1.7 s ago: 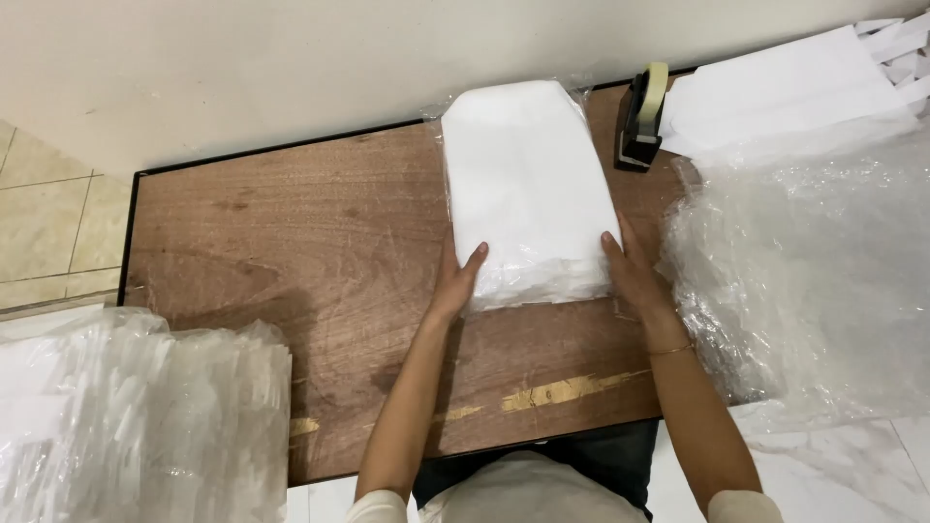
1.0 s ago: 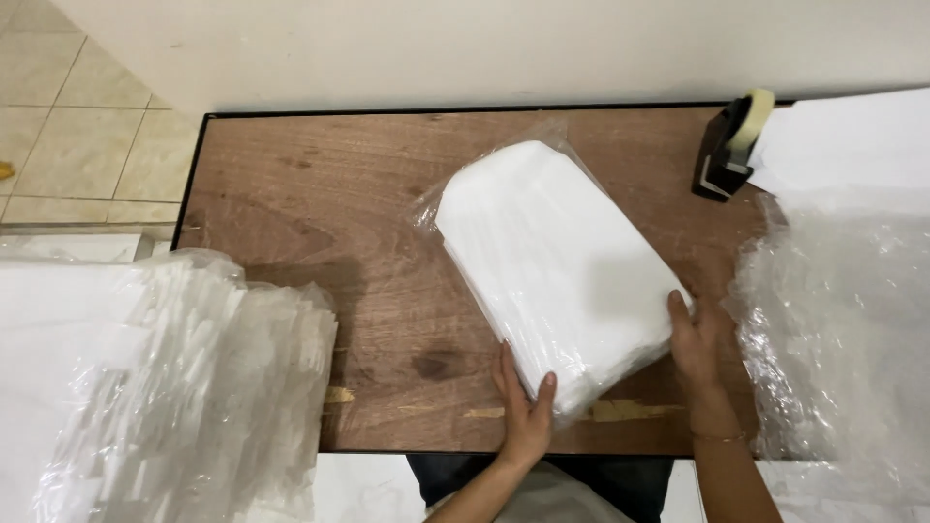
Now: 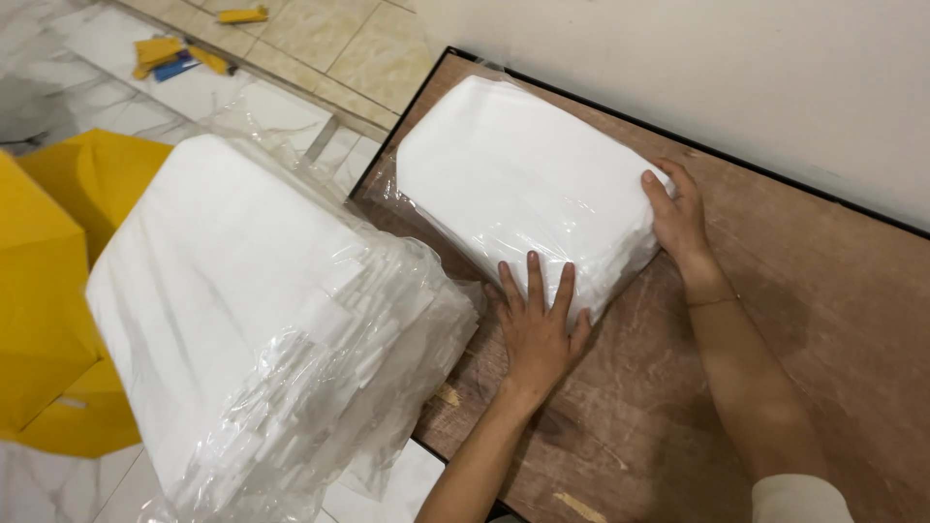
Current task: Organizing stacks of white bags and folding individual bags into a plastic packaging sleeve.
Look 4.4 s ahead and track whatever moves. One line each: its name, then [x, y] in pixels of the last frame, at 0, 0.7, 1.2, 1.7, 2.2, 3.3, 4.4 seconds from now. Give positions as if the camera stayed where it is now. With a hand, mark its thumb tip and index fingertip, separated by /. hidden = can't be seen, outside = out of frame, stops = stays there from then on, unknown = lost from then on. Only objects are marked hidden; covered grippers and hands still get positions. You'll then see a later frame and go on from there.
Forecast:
stack of plastic-wrapped white bags: [526, 196] [456, 166] [449, 163] [447, 159] [439, 159] stops
left hand: [582, 313]/[572, 264] [552, 257]/[525, 201] [544, 254]/[508, 198] [542, 241]/[488, 193] [542, 231]/[481, 190] [560, 281]/[526, 240] [562, 272]/[525, 226]
right hand: [644, 172]/[647, 164] [522, 181]/[518, 145] [505, 191]/[493, 159] [497, 196]/[486, 161] [490, 186]/[477, 158] [517, 183]/[506, 154] [517, 183]/[507, 153]

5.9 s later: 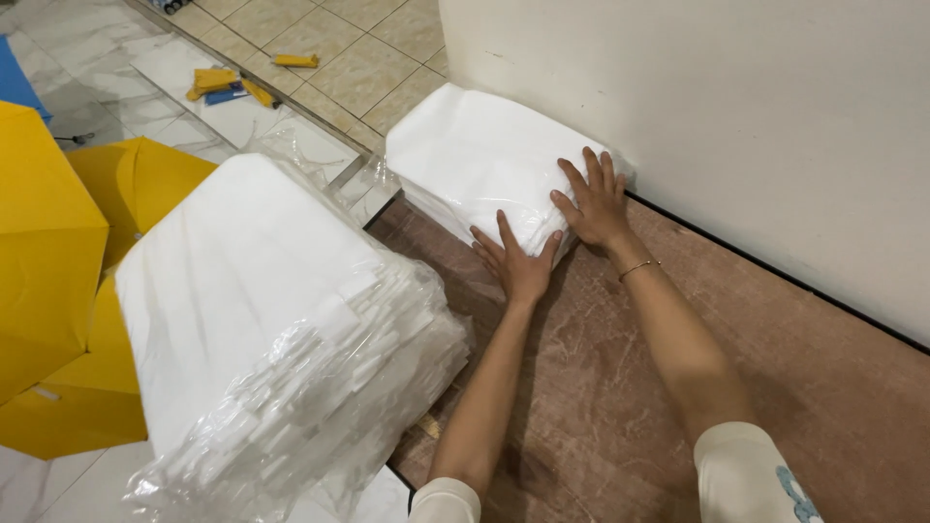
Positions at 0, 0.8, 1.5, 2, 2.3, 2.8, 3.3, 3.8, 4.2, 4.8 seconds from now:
stack of plastic-wrapped white bags: [497, 166] [458, 239] [458, 239] [458, 239] [458, 239] [458, 239] [458, 239] [481, 243] [471, 218] [462, 197]
stack of plastic-wrapped white bags: [250, 302] [250, 302] [293, 223] [517, 99] [504, 146] [502, 136] [491, 147] [499, 142] [483, 128] [474, 117]
left hand: [561, 237]/[500, 212] [48, 445]/[101, 394] [205, 312]/[118, 255] [472, 171]/[395, 132] [493, 198]/[440, 190] [501, 181]/[445, 177] [563, 349]/[518, 279] [512, 237]/[476, 240] [506, 213]/[470, 215] [490, 201]/[457, 208]
right hand: [551, 191]/[561, 161] [309, 216]/[337, 197] [380, 205]/[361, 137] [629, 56]/outside [565, 125]/[577, 100] [565, 138]/[572, 114] [588, 121]/[606, 100] [614, 157]/[625, 179] [571, 145]/[558, 166] [564, 140]/[546, 165]

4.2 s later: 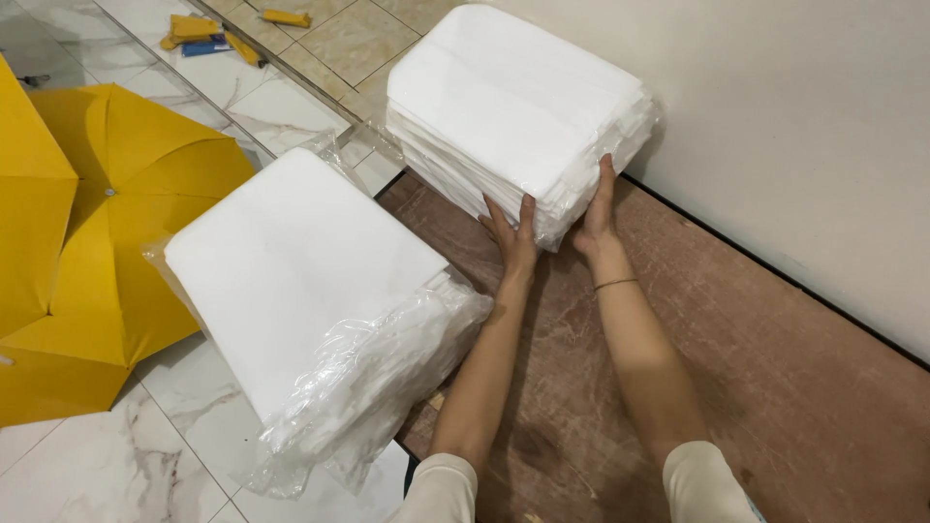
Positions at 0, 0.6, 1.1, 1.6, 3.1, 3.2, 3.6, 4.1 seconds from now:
stack of plastic-wrapped white bags: [494, 196] [484, 174] [488, 188] [497, 219] stops
stack of plastic-wrapped white bags: [516, 105] [507, 92] [505, 97] [497, 169] stops
stack of plastic-wrapped white bags: [308, 291] [308, 291] [308, 291] [308, 291] [494, 54] [513, 43] [513, 52] [517, 57]
left hand: [530, 194]/[486, 194] [514, 181]/[473, 186] [516, 219]/[484, 216] [167, 407]/[132, 376] [391, 68]/[277, 38] [472, 63]/[366, 35] [522, 98]/[444, 83] [506, 84]/[425, 73]
right hand: [611, 129]/[582, 151] [601, 124]/[568, 149] [592, 136]/[622, 154] [418, 204]/[439, 178] unknown

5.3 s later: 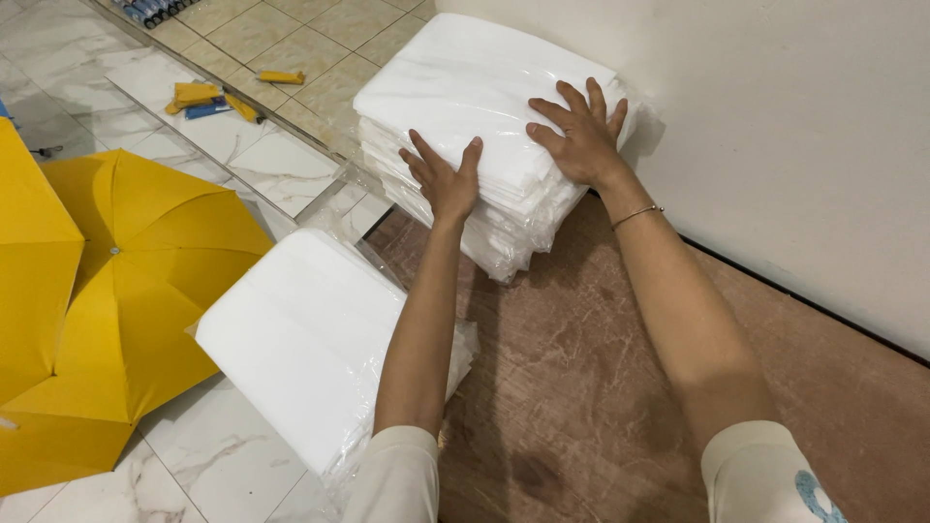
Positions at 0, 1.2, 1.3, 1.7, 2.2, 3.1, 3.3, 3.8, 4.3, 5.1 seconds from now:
stack of plastic-wrapped white bags: [487, 105] [483, 118] [483, 118] [483, 118] [483, 118] [483, 118] [483, 118] [483, 118] [493, 96] [383, 186]
stack of plastic-wrapped white bags: [320, 349] [320, 367] [320, 368] [321, 365] [325, 360] [307, 364] [309, 362] [354, 460] stops
left hand: [474, 140]/[410, 134] [280, 416]/[251, 405] [282, 414]/[252, 405] [300, 414]/[261, 405] [303, 408]/[267, 404] [282, 410]/[246, 400] [283, 405]/[247, 396] [341, 349]/[294, 309] [450, 136]/[436, 166] [278, 239]/[293, 232]
right hand: [528, 126]/[529, 105] [386, 337]/[399, 303] [385, 338]/[400, 304] [380, 342]/[397, 307] [381, 337]/[393, 306] [374, 333]/[387, 303] [375, 329]/[385, 300] [463, 211]/[460, 181] [600, 78]/[666, 64] [532, 180]/[542, 147]

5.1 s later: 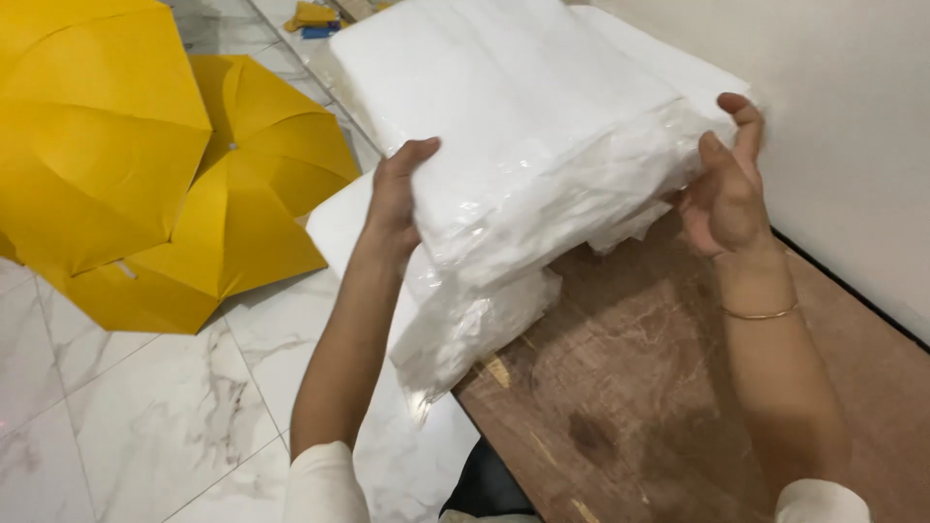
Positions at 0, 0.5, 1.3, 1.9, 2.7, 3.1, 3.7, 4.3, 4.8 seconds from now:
stack of plastic-wrapped white bags: [516, 123] [395, 243] [399, 244] [405, 237] [406, 245] [448, 247] stops
left hand: [435, 145]/[444, 143] [342, 264]/[333, 266] [343, 268]/[269, 261] [430, 241]/[413, 211] [432, 241]/[415, 212] [460, 323]/[443, 254] outside/[811, 508] outside outside
right hand: [704, 136]/[721, 105] [503, 256]/[495, 219] [495, 239]/[517, 175] [421, 304]/[418, 268] [428, 302]/[423, 268] [518, 339]/[522, 297] outside outside outside

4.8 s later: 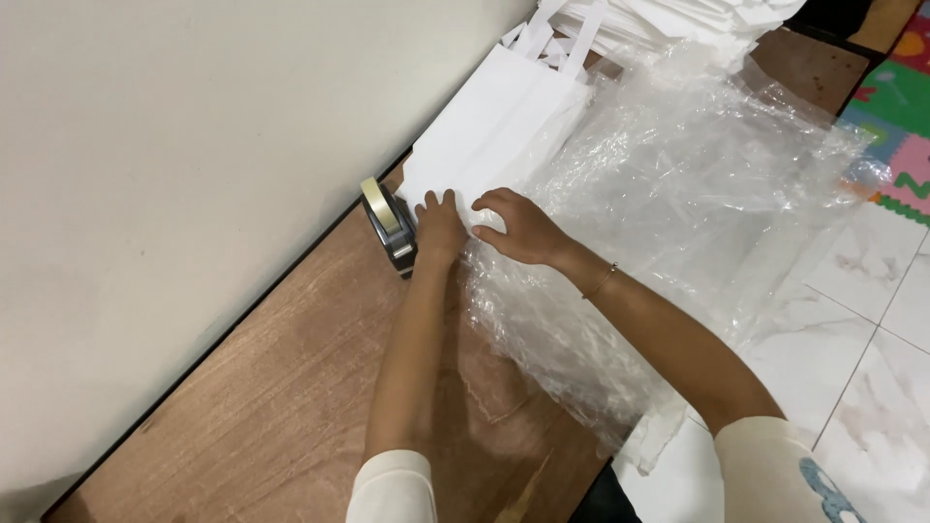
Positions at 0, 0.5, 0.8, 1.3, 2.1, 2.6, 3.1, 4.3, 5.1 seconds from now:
white tote bag with handles: [497, 128] [495, 127] [495, 110] [405, 108] [296, 491] [304, 458] [309, 458] [324, 467] [324, 458]
left hand: [456, 224]/[450, 201] [448, 206]/[428, 192] [445, 141]/[435, 123] [352, 307]/[108, 249] [276, 522]/[267, 509] [281, 499]/[260, 485] [300, 507]/[266, 492] [286, 490]/[257, 477] [357, 439]/[319, 407]
right hand: [476, 229]/[470, 208] [475, 223]/[474, 208] [478, 206]/[492, 150] [498, 187]/[504, 153] [376, 459]/[367, 482] outside/[418, 505] [432, 485]/[429, 438] outside outside/[393, 488]

